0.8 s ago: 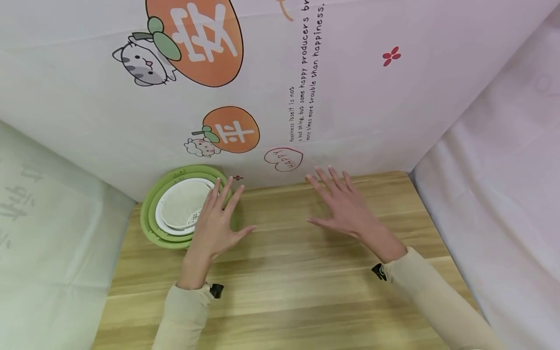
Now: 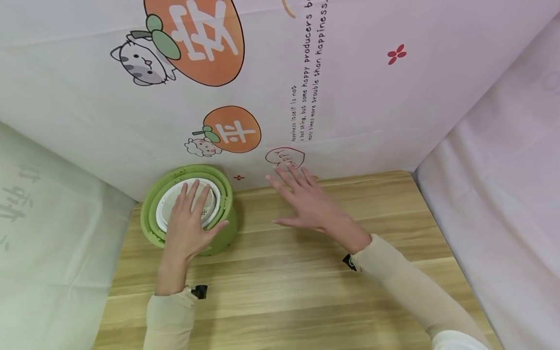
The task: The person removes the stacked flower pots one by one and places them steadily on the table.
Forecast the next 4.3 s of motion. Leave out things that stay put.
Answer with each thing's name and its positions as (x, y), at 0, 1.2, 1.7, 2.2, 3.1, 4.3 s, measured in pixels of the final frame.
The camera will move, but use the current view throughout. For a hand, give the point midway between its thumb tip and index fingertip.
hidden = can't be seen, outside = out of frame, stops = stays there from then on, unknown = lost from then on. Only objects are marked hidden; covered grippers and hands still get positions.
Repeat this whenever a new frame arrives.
left hand: (224, 204) (190, 205) (178, 205) (172, 204) (169, 202) (166, 202)

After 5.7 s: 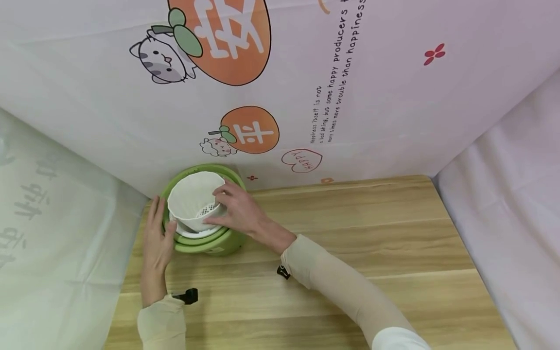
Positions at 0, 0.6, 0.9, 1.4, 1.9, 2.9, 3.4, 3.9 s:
small cream scalloped flower pot: (196, 199) (195, 196) (194, 193) (193, 187) (195, 181) (225, 168) (237, 166) (252, 164)
right hand: (217, 215) (215, 209) (214, 208) (213, 204) (215, 199) (241, 187) (253, 184) (268, 183)

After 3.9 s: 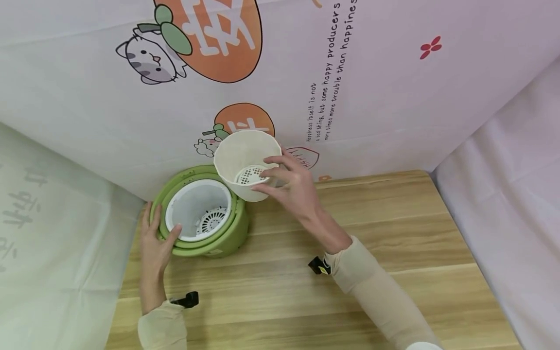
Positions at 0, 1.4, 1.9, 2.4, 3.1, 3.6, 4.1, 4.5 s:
small cream scalloped flower pot: (248, 164) (287, 167) (297, 170) (312, 172) (331, 175) (345, 176) (358, 178) (365, 178)
right hand: (263, 183) (301, 183) (310, 185) (325, 189) (343, 192) (357, 193) (368, 194) (376, 194)

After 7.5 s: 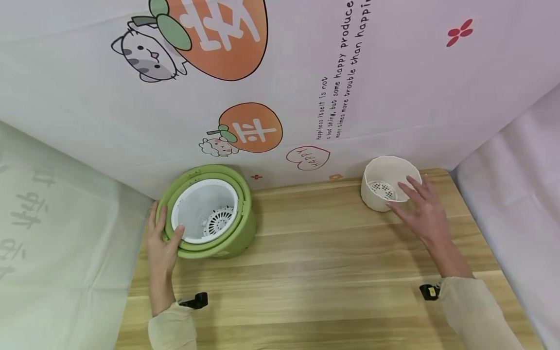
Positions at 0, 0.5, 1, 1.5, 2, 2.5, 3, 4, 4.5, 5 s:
right hand: (399, 194) (394, 191) (388, 185) (383, 182) (368, 180) (354, 175) (340, 175) (302, 183) (283, 191) (264, 197)

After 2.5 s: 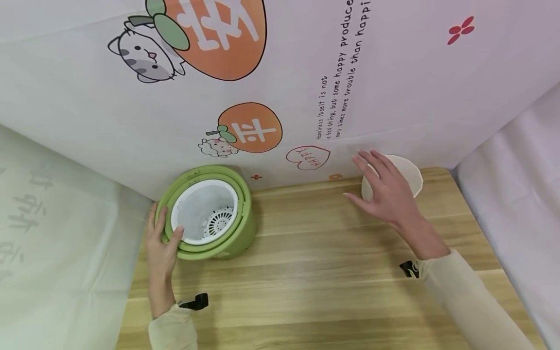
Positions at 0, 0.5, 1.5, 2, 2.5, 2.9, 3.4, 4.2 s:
right hand: (354, 175) (340, 175) (302, 183) (283, 192) (264, 198) (248, 206) (232, 218) (223, 221)

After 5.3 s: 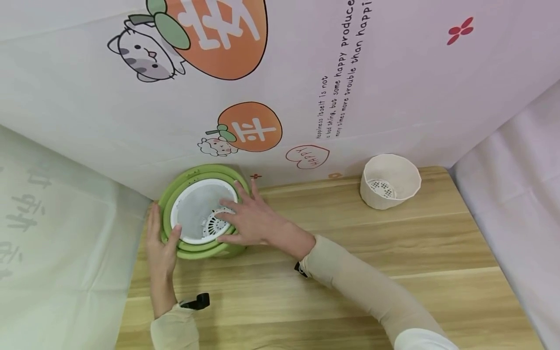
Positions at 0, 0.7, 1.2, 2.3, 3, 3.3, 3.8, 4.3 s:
white round-rimmed flower pot: (204, 211) (203, 210) (205, 209) (201, 205) (199, 202) (197, 200) (195, 199) (193, 189)
left hand: (174, 215) (173, 214) (173, 213) (166, 215) (163, 213) stops
right hand: (223, 228) (228, 230) (228, 230) (225, 229) (224, 226) (221, 224) (221, 221) (219, 212)

